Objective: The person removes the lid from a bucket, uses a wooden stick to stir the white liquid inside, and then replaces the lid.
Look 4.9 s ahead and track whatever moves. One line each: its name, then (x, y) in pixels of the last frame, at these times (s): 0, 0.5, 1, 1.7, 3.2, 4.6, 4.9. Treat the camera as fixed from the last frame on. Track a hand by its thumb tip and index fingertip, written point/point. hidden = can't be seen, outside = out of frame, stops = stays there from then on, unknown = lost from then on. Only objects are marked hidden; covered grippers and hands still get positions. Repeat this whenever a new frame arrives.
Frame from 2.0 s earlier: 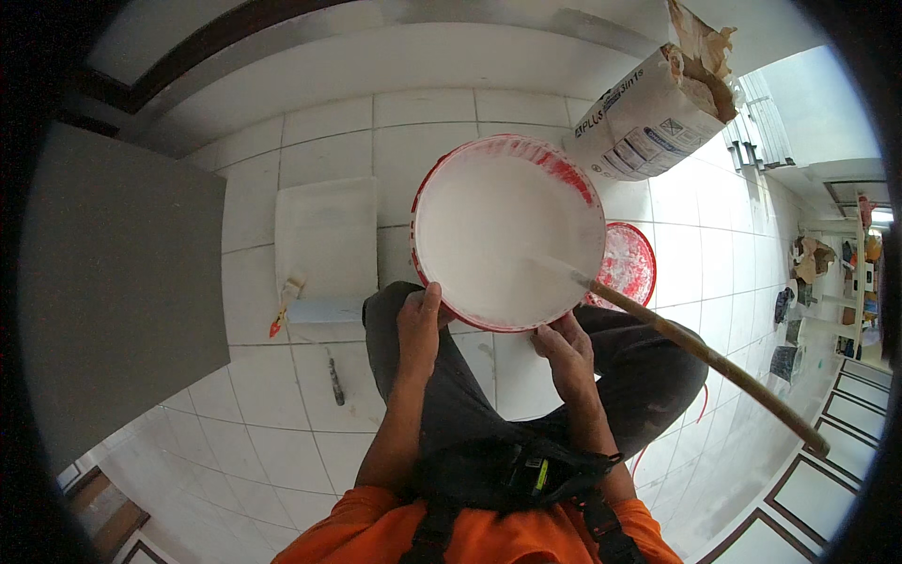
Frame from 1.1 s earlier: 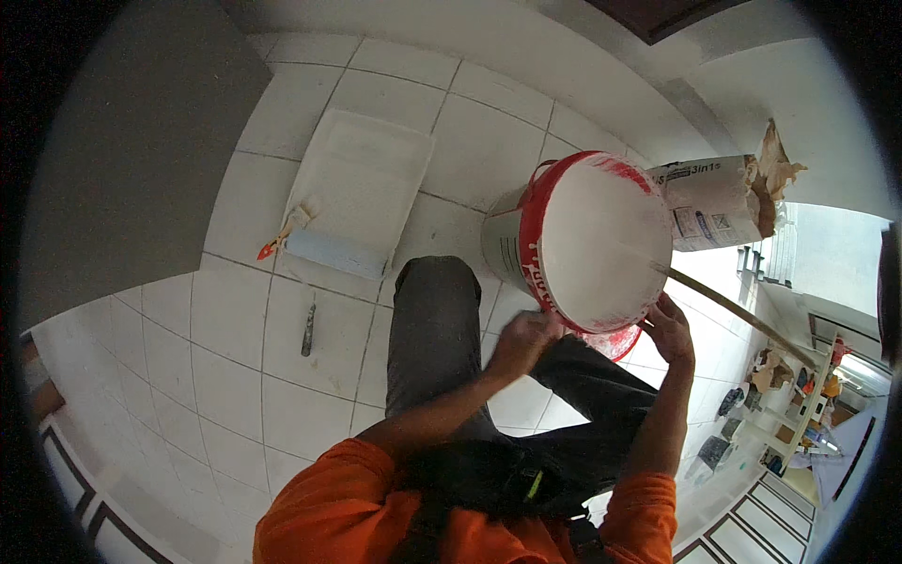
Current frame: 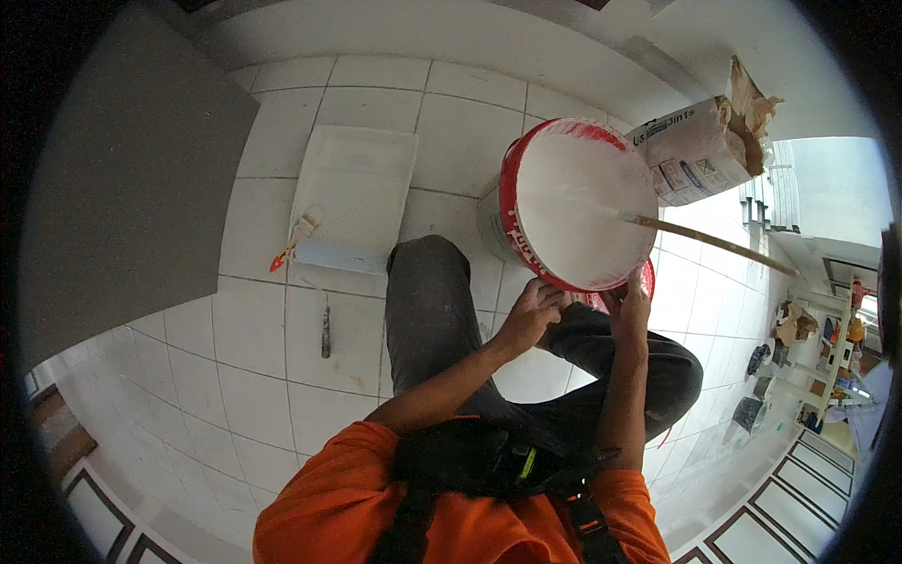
white bucket with red rim: (572, 206) (552, 219) (548, 221) (542, 225) (556, 219) (504, 183) (499, 181)
left hand: (556, 313)/(558, 281) (482, 286)/(494, 277) (500, 298)/(480, 266) (524, 308)/(476, 255) (531, 283)/(485, 231) (424, 219)/(393, 205) (414, 214)/(389, 202)
right hand: (639, 268)/(617, 268) (581, 306)/(562, 296) (647, 291)/(634, 275) (630, 213)/(623, 203) (652, 203)/(643, 193) (622, 143)/(600, 139) (610, 139)/(591, 133)

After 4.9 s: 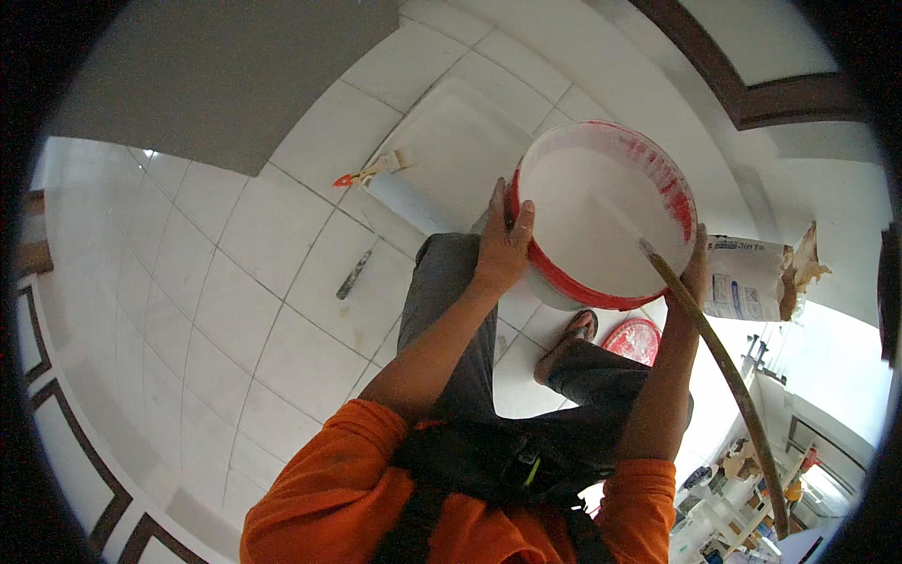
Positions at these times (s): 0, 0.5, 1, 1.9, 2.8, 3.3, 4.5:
white bucket with red rim: (603, 219) (597, 210) (599, 212) (583, 202) (593, 210) (590, 203) (574, 184)
wooden stirring stick: (724, 364) (730, 388) (811, 298) (691, 148) (748, 203) (740, 184) (718, 103)
left hand: (529, 205)/(500, 182) (654, 328)/(674, 268) (768, 313)/(771, 276) (656, 212)/(645, 196) (620, 224)/(620, 185) (516, 175)/(516, 180) (503, 177)/(504, 169)
right hand: (700, 233)/(684, 220) (644, 245)/(685, 215) (656, 235)/(679, 215) (704, 214)/(677, 213) (679, 209)/(680, 218) (679, 191)/(680, 198) (660, 142)/(665, 148)

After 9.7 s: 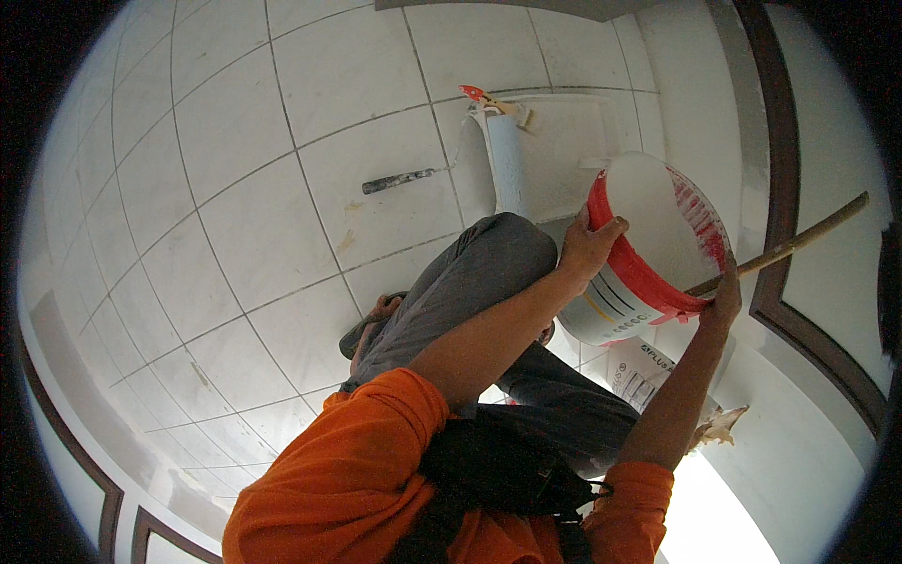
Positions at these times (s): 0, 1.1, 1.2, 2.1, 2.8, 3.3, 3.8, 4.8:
white bucket with red rim: (645, 250) (645, 253) (646, 254) (653, 267) stops
wooden stirring stick: (779, 251) (778, 264) (778, 267) (768, 311) (765, 314) (760, 322) stops
left hand: (622, 222)/(612, 208) (623, 229)/(612, 211) (622, 229)/(611, 212) (639, 262)/(617, 230) (637, 265)/(621, 241) (639, 272)/(615, 233) (638, 269)/(621, 251) (641, 278)/(616, 241)
right hand: (726, 257)/(721, 253) (727, 265)/(721, 260) (726, 266)/(720, 261) (725, 303)/(716, 295) (726, 301)/(716, 294) (725, 308)/(716, 300) stops

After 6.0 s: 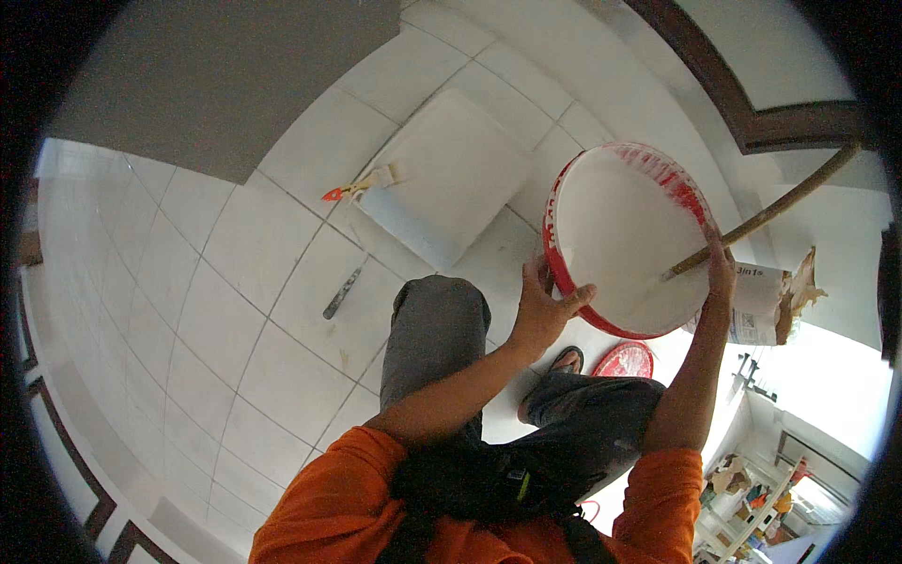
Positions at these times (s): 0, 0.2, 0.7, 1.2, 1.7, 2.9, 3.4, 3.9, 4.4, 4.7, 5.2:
white bucket with red rim: (627, 240) (631, 251) (631, 279) (622, 269) (604, 264) (644, 230) (660, 204) (650, 210) stops
wooden stirring stick: (761, 217) (764, 236) (755, 281) (752, 267) (744, 228) stops
red bucket lid: (623, 362) (623, 362) (623, 362) (623, 362) (623, 362) (623, 362) (623, 362) (612, 384) (609, 384) (644, 389) (753, 353)
left hand: (590, 284)/(558, 261) (603, 309)/(565, 274) (614, 344)/(578, 303) (606, 334)/(562, 268) (545, 272)/(535, 262) (608, 238)/(614, 246) (624, 208)/(617, 220) (569, 298)/(551, 295) (545, 314)/(538, 303) (551, 314)/(541, 301) (560, 319)/(546, 309)
right hand: (712, 230)/(710, 225) (712, 244)/(708, 238) (701, 277)/(692, 272) (700, 270)/(684, 258) (682, 325)/(661, 308) (667, 292)/(684, 297) (715, 279)/(684, 277) (587, 402)/(587, 403) (572, 395)/(573, 395) (623, 416)/(624, 413) (774, 430)/(771, 424)

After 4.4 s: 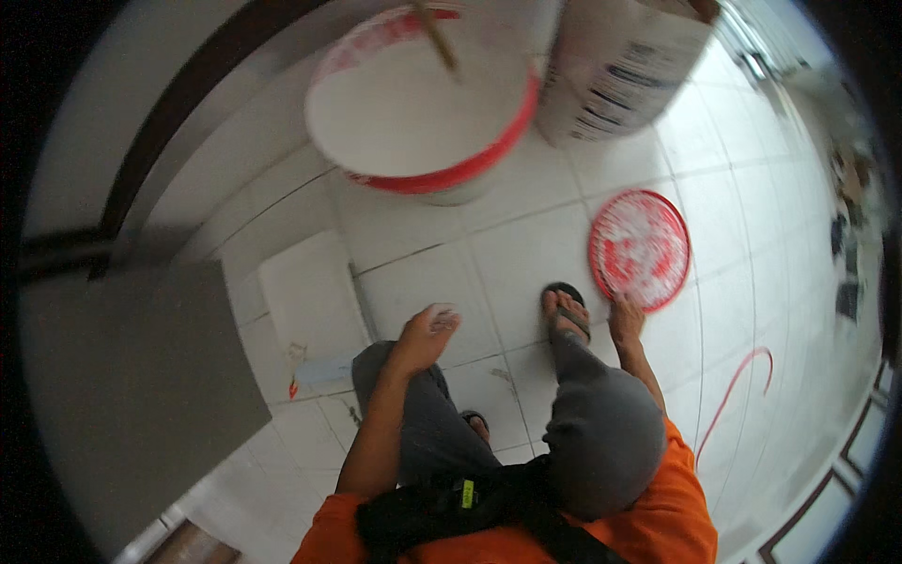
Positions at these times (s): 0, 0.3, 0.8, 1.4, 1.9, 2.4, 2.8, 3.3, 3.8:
wooden stirring stick: (438, 39) (438, 39) (438, 39) (438, 39) outside outside stops
red bucket lid: (638, 251) (656, 239) (540, 196) (420, 111) (366, 152) (365, 122) (371, 112) (361, 124) (361, 124)
left hand: (455, 320)/(451, 309) (460, 312)/(455, 302) (476, 303)/(470, 298) (374, 264)/(396, 242) (342, 232)/(354, 221) (340, 200)/(350, 193) (357, 197)/(365, 193) (382, 412)/(396, 415) (378, 413)/(353, 413)
right hand: (613, 301)/(615, 298) (666, 285)/(664, 281) (828, 299)/(814, 264) (536, 74)/(524, 76) (415, 22)/outside (538, 62)/(537, 11) (579, 391)/(587, 336) (483, 351)/(483, 331) (386, 383)/(382, 367)

